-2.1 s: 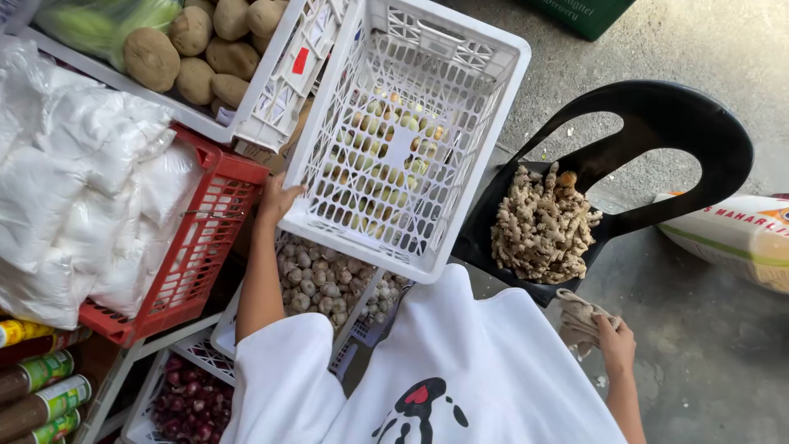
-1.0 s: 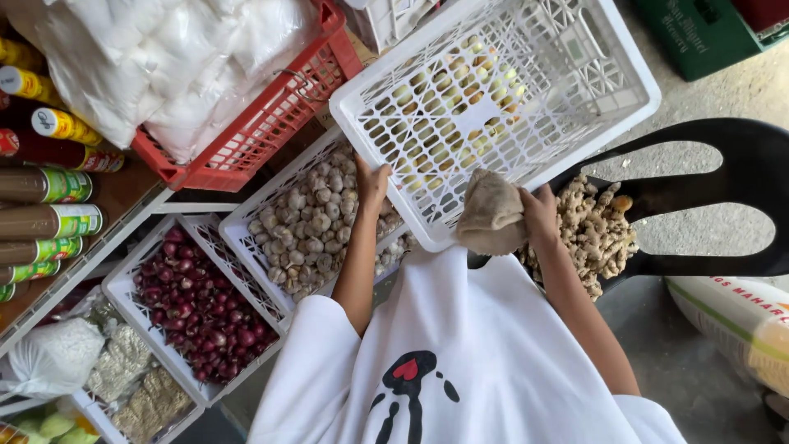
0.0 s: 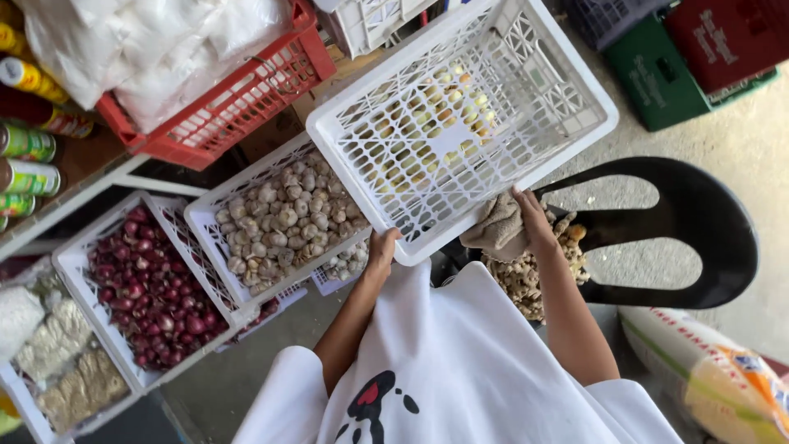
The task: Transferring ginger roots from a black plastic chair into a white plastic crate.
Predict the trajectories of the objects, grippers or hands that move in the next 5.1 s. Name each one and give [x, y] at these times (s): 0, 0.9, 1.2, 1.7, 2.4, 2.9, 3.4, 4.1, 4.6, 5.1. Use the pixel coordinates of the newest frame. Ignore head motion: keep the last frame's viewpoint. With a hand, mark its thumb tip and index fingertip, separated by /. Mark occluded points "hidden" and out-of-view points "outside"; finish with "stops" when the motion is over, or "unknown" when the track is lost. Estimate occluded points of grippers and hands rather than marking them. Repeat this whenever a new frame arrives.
white perforated plastic crate: [461, 126] [456, 121] [468, 118] [464, 128] [456, 131] [428, 104] stops
beige cloth: [498, 227] [499, 208] [498, 205] [489, 214] [505, 212] [490, 243] [376, 263] [293, 311] [239, 313] [192, 328]
left hand: [399, 231]/[391, 222] [414, 216]/[387, 212] [407, 224]/[366, 212] [381, 220]/[347, 194] [376, 223]/[343, 215] [400, 273]/[384, 256] [336, 273]/[332, 258] [272, 319]/[268, 298] [213, 324]/[212, 292] [168, 338]/[167, 301]
right hand: [504, 182]/[510, 182] [507, 171]/[510, 169] [513, 166]/[518, 170] [503, 179]/[506, 180] [526, 182]/[525, 178] [510, 213]/[499, 217] [402, 252]/[395, 226] unknown

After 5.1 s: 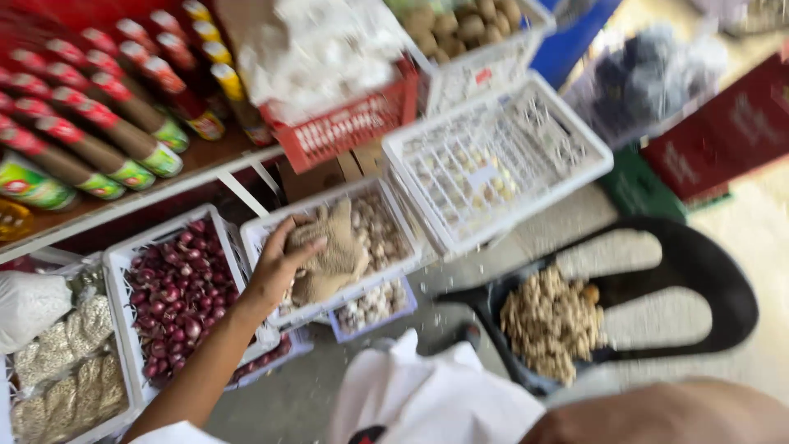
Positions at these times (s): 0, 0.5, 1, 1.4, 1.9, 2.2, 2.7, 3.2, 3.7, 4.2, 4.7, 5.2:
beige cloth: [328, 253] [542, 256] [680, 281] [698, 268] [705, 273] stops
knobby ginger root: hidden hidden hidden hidden hidden [570, 325] [588, 321] [601, 250] [512, 192] [436, 214] [476, 198] [476, 198]
knobby ginger root: hidden hidden hidden hidden hidden hidden hidden hidden hidden hidden [575, 321] [580, 305]
left hand: [331, 239]/[324, 222] [540, 246]/[536, 224] [634, 262]/[647, 240] [550, 229]/[554, 219] [513, 248]/[516, 239] [503, 262]/[503, 256] [516, 262]/[515, 258] [587, 237]/[585, 221] [509, 193]/[504, 182] [434, 210]/[427, 204] [464, 196]/[466, 166] [468, 203]/[471, 184]
right hand: outside [553, 280]/[562, 237] [684, 298]/[688, 289] [761, 282]/[762, 286] [635, 291]/[638, 286] [554, 324]/[568, 334] [589, 326]/[602, 328] [615, 263]/[595, 258] [537, 230]/[544, 223] [571, 337]/[570, 337] [559, 323]/[566, 326] [574, 309]/[582, 313]

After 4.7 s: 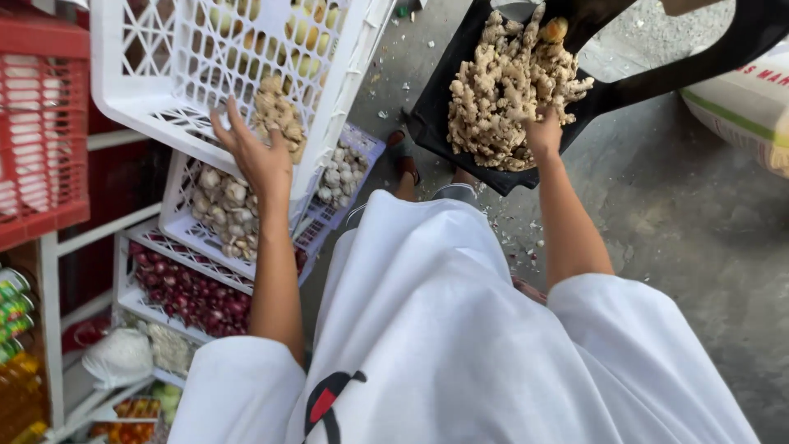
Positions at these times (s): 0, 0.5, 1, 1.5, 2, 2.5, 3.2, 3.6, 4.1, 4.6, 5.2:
knobby ginger root: [545, 99] [541, 81] [313, 111] [287, 99] [292, 92] [292, 92] [292, 92] [292, 92] [292, 92] [292, 92] hidden
small ginger piece: hidden hidden hidden hidden [530, 98] [470, 119] [395, 172] [253, 102] [248, 57] [224, 59] [258, 86]
branched ginger root: hidden hidden hidden hidden hidden hidden [567, 99] [561, 101] [330, 42] [325, 38] [320, 44]
left hand: [274, 130]/[231, 98] [277, 157]/[252, 140] [316, 94]/[299, 71] [294, 93]/[272, 79] [272, 130]/[253, 104] [480, 134]/[473, 101] [405, 178]/[396, 162] [276, 101]/[269, 95] [258, 52]/[247, 51] [253, 59]/[237, 50] [303, 36]/[293, 24]
right hand: [524, 118]/[537, 111] [533, 93]/[546, 92] [368, 151]/[358, 119] [526, 140]/[522, 134] [522, 115]/[520, 107] [477, 115]/[477, 100] [549, 117]/[558, 111] [574, 99]/[579, 100] [356, 65]/[362, 48] [351, 49]/[359, 41] [337, 45]/[331, 34]

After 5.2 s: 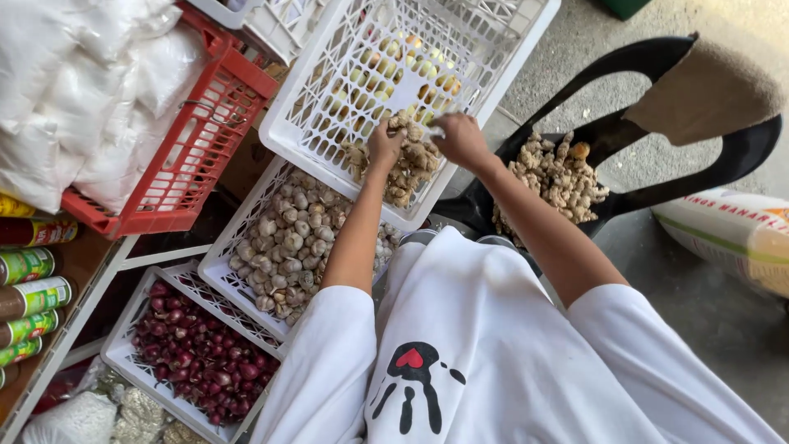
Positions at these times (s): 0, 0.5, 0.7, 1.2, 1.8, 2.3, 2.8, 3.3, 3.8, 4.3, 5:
thick ginger root: hidden hidden hidden [557, 197] [563, 203] [508, 134] [423, 126] [424, 118] stops
left hand: [401, 130]/[393, 121] [407, 133]/[393, 115] [409, 140]/[398, 115] [417, 172]/[408, 148] [467, 178]/[468, 165] [507, 137]/[494, 124] [416, 128]/[411, 119] [421, 115]/[400, 95] [461, 169]/[451, 145] [478, 176]/[477, 160] [481, 177]/[486, 164]
right hand: [437, 140]/[432, 132] [609, 193]/[606, 185] [581, 223]/[578, 217] [550, 203]/[553, 207] [564, 209]/[569, 211] [523, 176]/[531, 168] [601, 236]/[602, 228] [588, 223]/[590, 216] [521, 202]/[542, 174] [518, 198]/[532, 184] [529, 195]/[540, 189]

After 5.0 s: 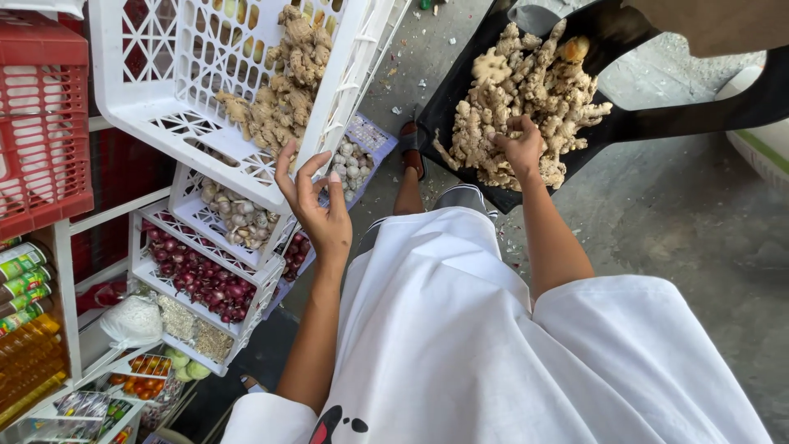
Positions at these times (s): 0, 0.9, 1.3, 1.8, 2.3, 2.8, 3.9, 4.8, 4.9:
clustered ginger root: [499, 123] [518, 137] [374, 67] outside outside outside stops
long ginger root: [524, 133] [534, 162] [455, 97] [386, 136] [410, 132] outside outside stops
large curved ginger root: hidden hidden hidden hidden hidden hidden [541, 151] [529, 141] [529, 134]
left hand: [330, 172]/[330, 154] [483, 171]/[484, 128] [339, 131]/[347, 98] outside [322, 18]/[298, 5] outside [416, 3]/outside [516, 157]/[529, 117] [506, 151]/[517, 123]
right hand: [487, 135]/[503, 126] [533, 176]/[529, 151] [441, 129]/[435, 109] [386, 148]/[382, 116] [419, 150]/[422, 123] [298, 23]/outside [535, 178]/[543, 153] [550, 142]/[553, 128] [548, 131]/[550, 112]

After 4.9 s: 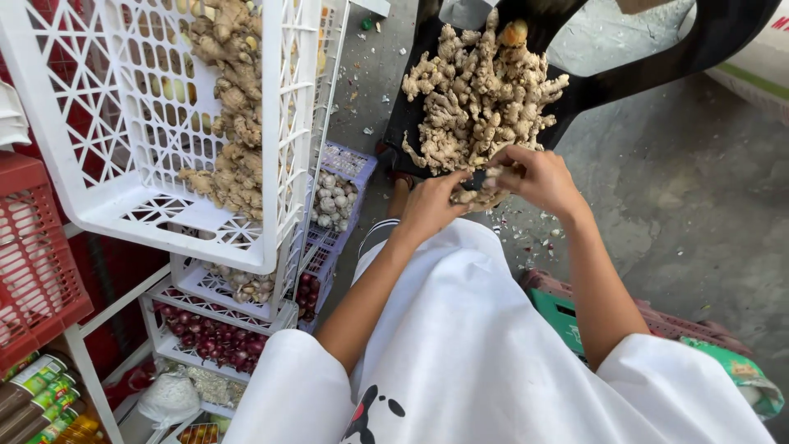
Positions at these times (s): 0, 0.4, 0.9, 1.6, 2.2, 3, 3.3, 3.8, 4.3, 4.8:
large curved ginger root: [481, 192] [407, 190] [356, 185] [113, 193] [105, 160] outside outside stops
lumpy ginger root: [540, 101] [543, 93] [547, 90] outside outside hidden hidden hidden hidden hidden
branched ginger root: hidden hidden hidden hidden hidden [516, 132] [516, 132] [516, 132] [519, 127] [548, 127]
left hand: [465, 209]/[469, 178] [399, 219]/[392, 203] [354, 217]/[352, 206] [131, 213]/[163, 213] [120, 173]/[130, 162] outside [312, 66]/[297, 35] [442, 137]/[418, 126] [440, 138]/[425, 140] [442, 156]/[419, 149]
right hand: [500, 184]/[497, 163] [530, 111]/[551, 96] [541, 111]/[557, 107] outside outside [544, 180]/[546, 168] [522, 143]/[524, 133] [484, 127]/[502, 117] [508, 139]/[517, 127] [539, 127]/[552, 117]

